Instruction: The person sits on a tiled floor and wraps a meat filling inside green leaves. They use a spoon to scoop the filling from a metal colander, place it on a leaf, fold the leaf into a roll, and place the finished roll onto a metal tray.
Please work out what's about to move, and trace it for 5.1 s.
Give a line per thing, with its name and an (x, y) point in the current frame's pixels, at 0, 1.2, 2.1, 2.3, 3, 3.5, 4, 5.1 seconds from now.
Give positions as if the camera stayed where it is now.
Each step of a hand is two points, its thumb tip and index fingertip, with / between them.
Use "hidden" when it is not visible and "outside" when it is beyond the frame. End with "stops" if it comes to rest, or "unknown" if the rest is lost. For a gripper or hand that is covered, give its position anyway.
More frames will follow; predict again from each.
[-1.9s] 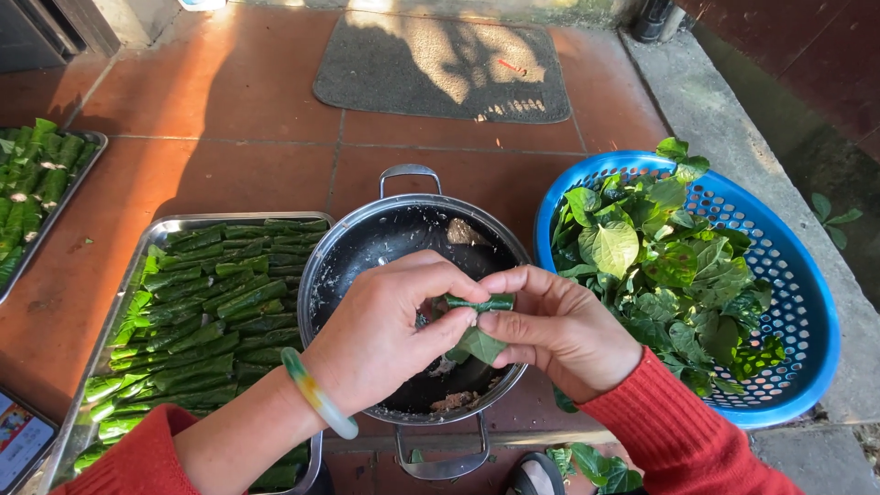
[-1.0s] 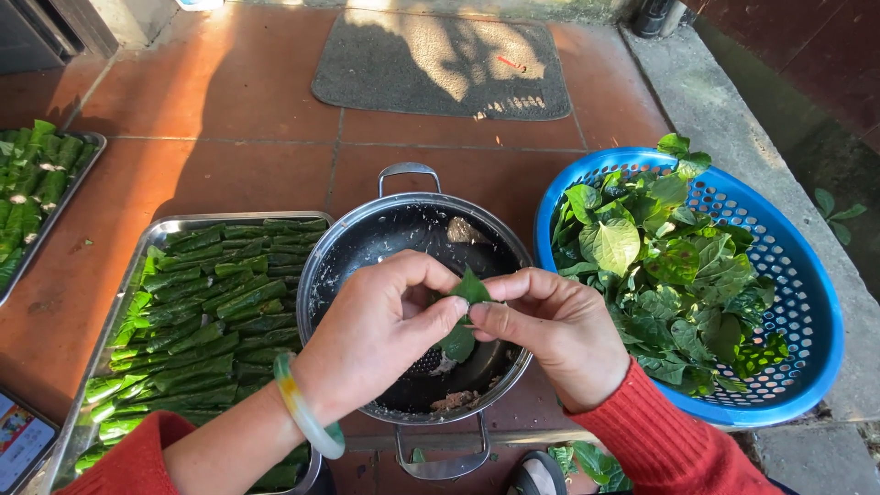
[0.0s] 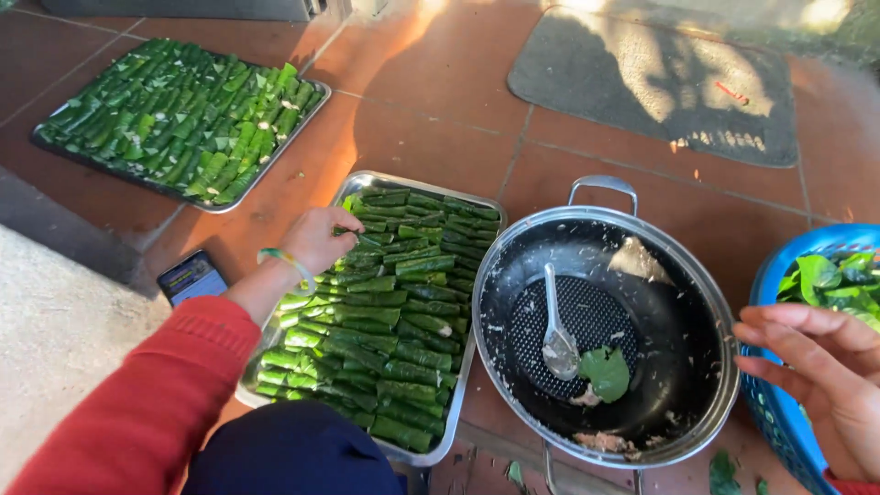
heart-shaped green wrapping leaf: hidden hidden (847, 375) (794, 379) (667, 363) (605, 381) (596, 371) (804, 323)
metal spoon: (557, 338) (557, 338) (557, 338) (557, 338) (564, 357) (543, 252) (535, 268) (623, 280)
small torn green leaf: (604, 373) (604, 373) (604, 373) (604, 373) (604, 373) (579, 370) (579, 368) (601, 298)
left hand: (352, 235)/(362, 232) (505, 254)/(519, 240) (813, 344)/(817, 338) (597, 291)/(603, 287) (571, 331)/(572, 337) (541, 245)/(542, 250) (531, 249)/(531, 254) (628, 251)/(615, 273)
right hand: (777, 334)/(768, 315) outside (818, 362)/(820, 344) (787, 364)/(787, 368) (657, 360)/(660, 355) (596, 374)/(607, 353) (596, 369)/(612, 356) (807, 307)/(802, 305)

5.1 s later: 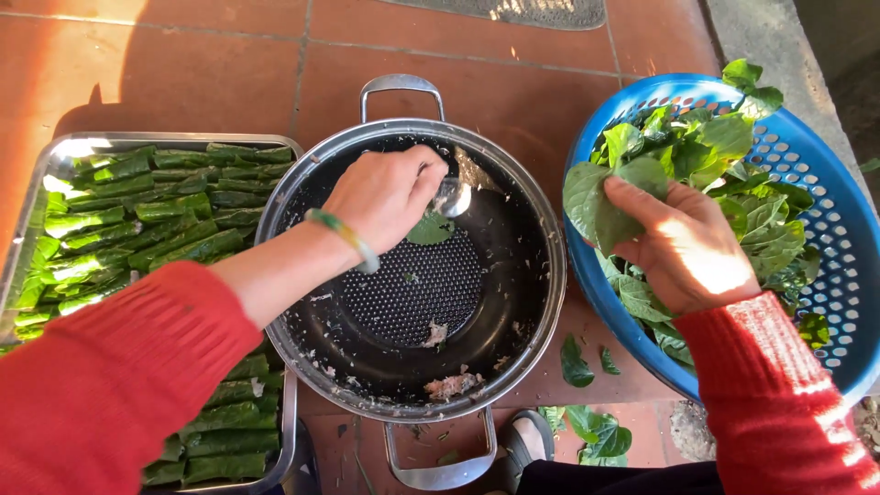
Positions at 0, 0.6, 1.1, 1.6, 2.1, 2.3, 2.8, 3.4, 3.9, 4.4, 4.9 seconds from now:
heart-shaped green wrapping leaf: (609, 201) (609, 197) (528, 134) (504, 161) (506, 161) (508, 163) (498, 177) (503, 283) (492, 282) stops
metal spoon: (447, 197) hidden hidden hidden hidden hidden (427, 328) (441, 376) (406, 350) (414, 352) (422, 353)
left hand: (435, 164)/(432, 193) (553, 253)/(532, 252) (542, 252)/(527, 264) (511, 336)/(497, 341) (501, 384)/(487, 377) (484, 376)/(453, 380) (409, 278)/(422, 301) (427, 333)/(433, 358) (403, 312)/(396, 334) (446, 419)/(411, 418) (397, 291)/(410, 324)
right hand: (610, 183)/(606, 182) (613, 180)/(596, 177) (522, 111)/(521, 113) (499, 140)/(496, 148) (507, 143)/(501, 147) (510, 144)/(501, 148) (497, 163)/(494, 169) (507, 281)/(507, 286) (497, 280)/(499, 292) (498, 278)/(498, 275) (497, 280)/(498, 277)

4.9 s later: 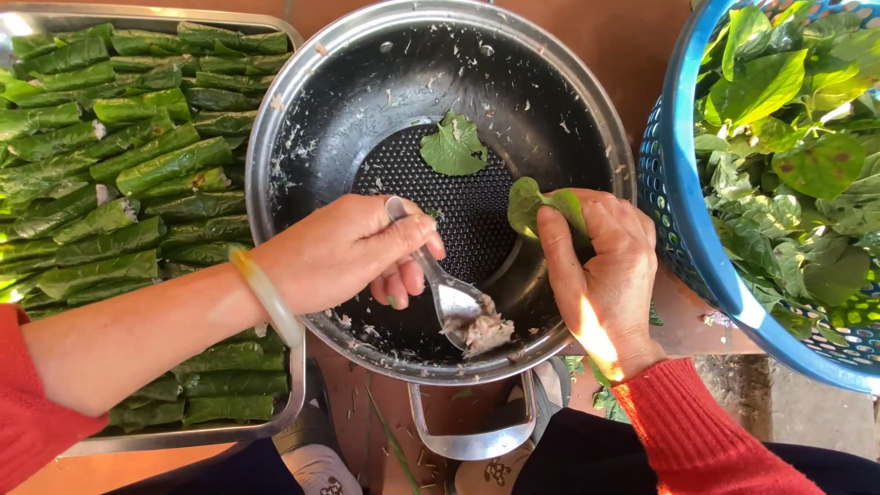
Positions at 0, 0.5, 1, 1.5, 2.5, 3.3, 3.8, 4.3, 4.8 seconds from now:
heart-shaped green wrapping leaf: (540, 209) (538, 206) (521, 267) (478, 321) (453, 285) (505, 236) (478, 241) (466, 265) (454, 274)
metal spoon: (452, 297) (429, 257) hidden hidden hidden (417, 158) hidden hidden hidden
lump of minced meat filling: (484, 331) (460, 296) (545, 223) (494, 308) hidden (517, 240) (471, 233) (478, 241) (462, 236)
left hand: (427, 224)/(439, 263) (403, 176)/(415, 219) (364, 33)/(426, 112) (470, 389)/(456, 371) (455, 311)/(422, 326) (376, 159)/(383, 120) (472, 197)/(450, 128) (459, 251)/(482, 214) (487, 298)/(497, 237)
right hand: (548, 215)/(548, 211) (544, 213)/(545, 211) (528, 300)/(489, 245) (471, 353)/(454, 285) (420, 285)/(411, 266) (559, 161)/(482, 205) (504, 247)/(473, 208) (473, 287)/(477, 266) (478, 267)/(466, 242)

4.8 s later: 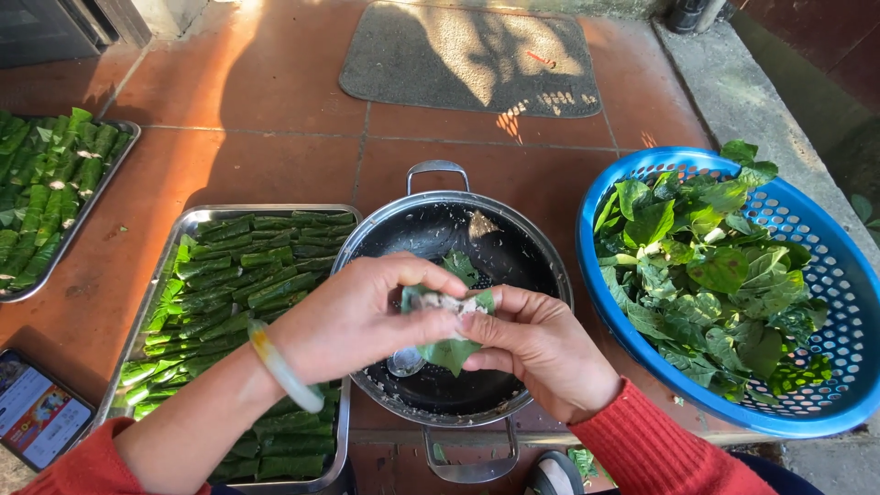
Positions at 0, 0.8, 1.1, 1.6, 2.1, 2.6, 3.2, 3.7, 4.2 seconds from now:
heart-shaped green wrapping leaf: (450, 323) (455, 317) (455, 283) (450, 303) (452, 313) (468, 308) (449, 301) (448, 278) hidden
left hand: (460, 321)/(468, 299) (463, 332)/(475, 299) (457, 287)/(459, 291) (420, 254)/(451, 280) (436, 286)/(462, 294) (465, 320)/(467, 298) (457, 311)/(455, 297) (437, 282)/(451, 263) (238, 233)/(243, 226)
right hand: (465, 324)/(459, 311) (490, 302)/(464, 282) (473, 302)/(466, 285) (484, 307)/(479, 293) (483, 314)/(477, 302) (485, 315)/(482, 306) (478, 308)/(476, 292) (488, 273)/(474, 256) (529, 295)/(524, 262)

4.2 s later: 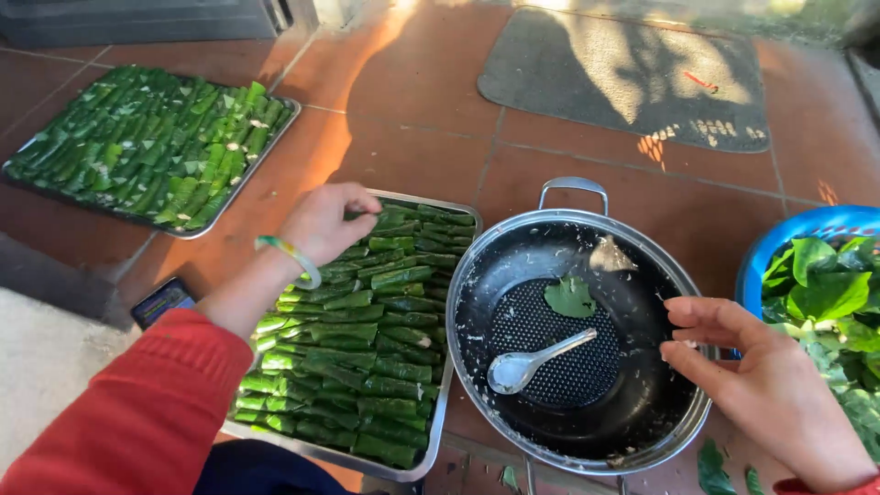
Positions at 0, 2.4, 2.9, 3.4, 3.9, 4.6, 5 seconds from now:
blue plastic basket of leaves: (832, 316) outside outside outside stops
right hand: (668, 349)/(665, 311) outside outside outside outside outside outside

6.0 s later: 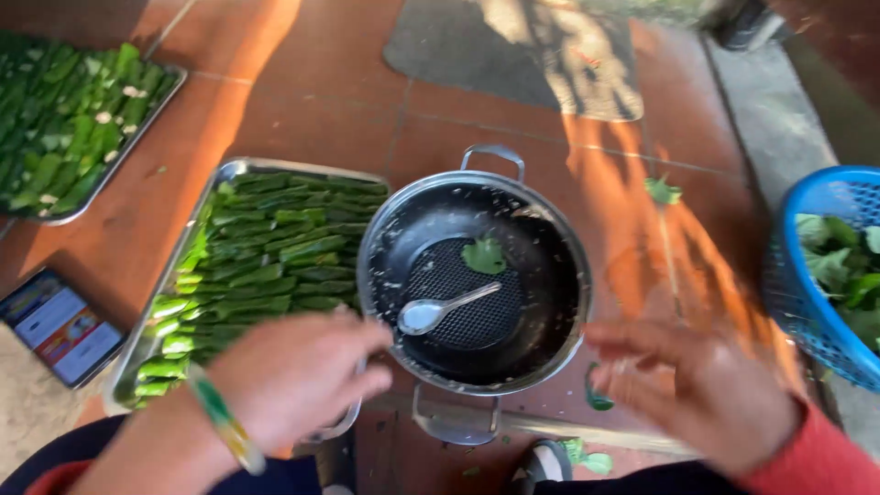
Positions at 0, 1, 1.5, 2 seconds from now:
small torn green leaf: (483, 256) (483, 256) (479, 216) (479, 259)
left hand: (383, 373)/(381, 347) (385, 341)/(385, 313) (383, 331)/(376, 312) (372, 271)/(367, 262)
right hand: (609, 374)/(590, 331) (500, 243)/(486, 230) (492, 205)/(493, 212) (501, 249)/(484, 215)

